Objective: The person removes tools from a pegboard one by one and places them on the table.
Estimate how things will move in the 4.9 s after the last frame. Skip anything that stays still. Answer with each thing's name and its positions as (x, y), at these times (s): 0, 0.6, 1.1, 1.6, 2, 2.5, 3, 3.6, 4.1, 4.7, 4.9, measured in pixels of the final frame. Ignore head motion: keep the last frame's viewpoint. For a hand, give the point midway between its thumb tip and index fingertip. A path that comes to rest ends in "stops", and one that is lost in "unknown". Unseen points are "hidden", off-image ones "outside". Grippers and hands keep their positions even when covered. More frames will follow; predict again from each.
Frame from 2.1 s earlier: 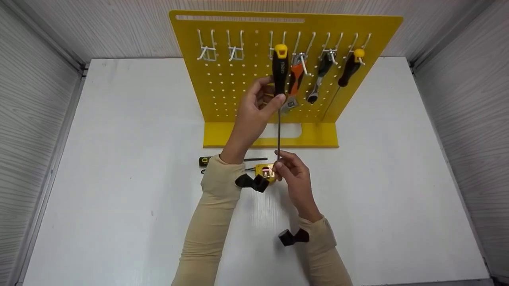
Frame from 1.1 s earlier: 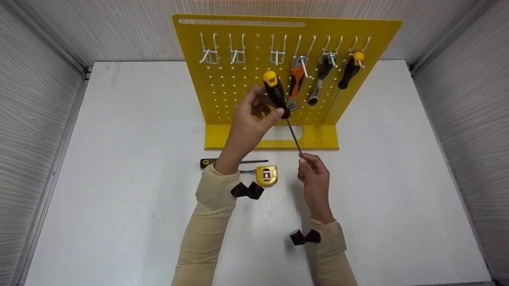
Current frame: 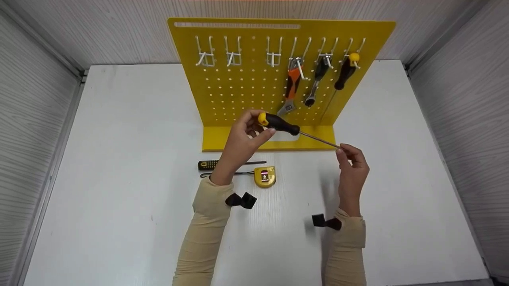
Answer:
long screwdriver with black handle and yellow cap: (300, 133) (302, 139) (304, 144) (305, 149) (307, 153) (307, 157) stops
left hand: (268, 121) (267, 133) (270, 141) (272, 146) (274, 149) (275, 153) (274, 156) (275, 155) (278, 151) (278, 138) (278, 131)
right hand: (335, 143) (342, 139) (342, 141) (341, 147) (340, 150) (340, 153) (340, 155) (338, 155) (339, 155) (342, 147) (342, 144)

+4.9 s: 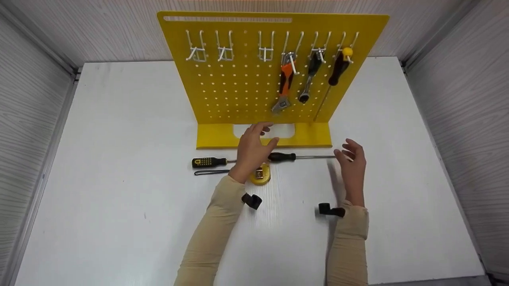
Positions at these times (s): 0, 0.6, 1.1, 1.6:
left hand: (272, 128) (272, 97) (280, 79) (284, 74)
right hand: (337, 141) (326, 131) (311, 120) (296, 114)

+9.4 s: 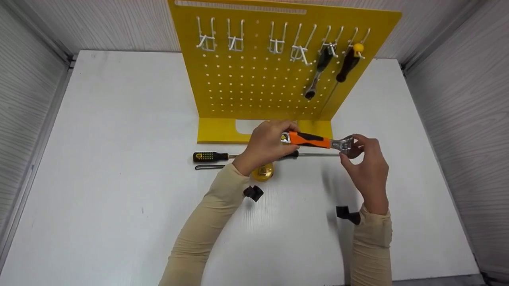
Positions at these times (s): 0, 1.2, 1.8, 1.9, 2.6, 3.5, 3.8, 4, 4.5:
orange and black adjustable wrench: (317, 141) (321, 160) (319, 166) (318, 167) (317, 170) stops
left hand: (295, 136) (298, 157) (296, 162) (294, 163) (294, 166) (291, 167) (291, 166) (293, 164) (292, 149)
right hand: (346, 141) (345, 156) (340, 164) (339, 164) (337, 168) (336, 168) (336, 169) (336, 169) (341, 165)

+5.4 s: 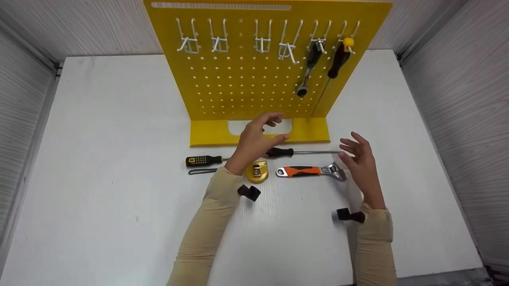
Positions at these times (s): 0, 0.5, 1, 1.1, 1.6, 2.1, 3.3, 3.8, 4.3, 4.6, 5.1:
ratchet wrench with dark green handle: (309, 69) (309, 69) (309, 69) (309, 69) (309, 69) (309, 69) (309, 75) (309, 78) (310, 83) (311, 84) (315, 85)
left hand: (283, 122) (288, 108) (292, 100) (290, 96) (296, 79) (301, 75) (306, 74) (305, 73) (308, 74) (308, 76) (313, 76)
right hand: (341, 138) (332, 126) (316, 119) (314, 118) (305, 105) (302, 91) (298, 96) (295, 104) (293, 109) (295, 110) (298, 109)

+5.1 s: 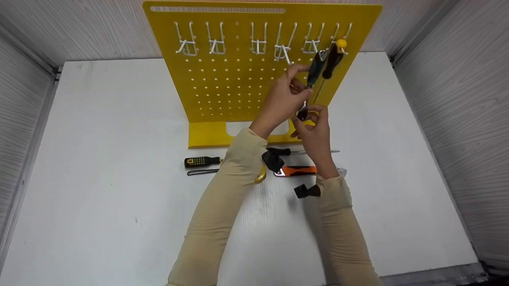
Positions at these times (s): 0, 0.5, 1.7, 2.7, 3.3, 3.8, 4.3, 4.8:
ratchet wrench with dark green handle: (310, 85) (313, 90) (268, 134) (229, 158) (217, 170) (213, 181) (212, 185) (212, 187)
left hand: (308, 76) (309, 83) (256, 123) (208, 155) (195, 169) (189, 180) (189, 183) (188, 186)
right hand: (295, 109) (297, 114) (273, 146) (249, 161) (242, 169) (236, 178) (234, 182) (235, 183)

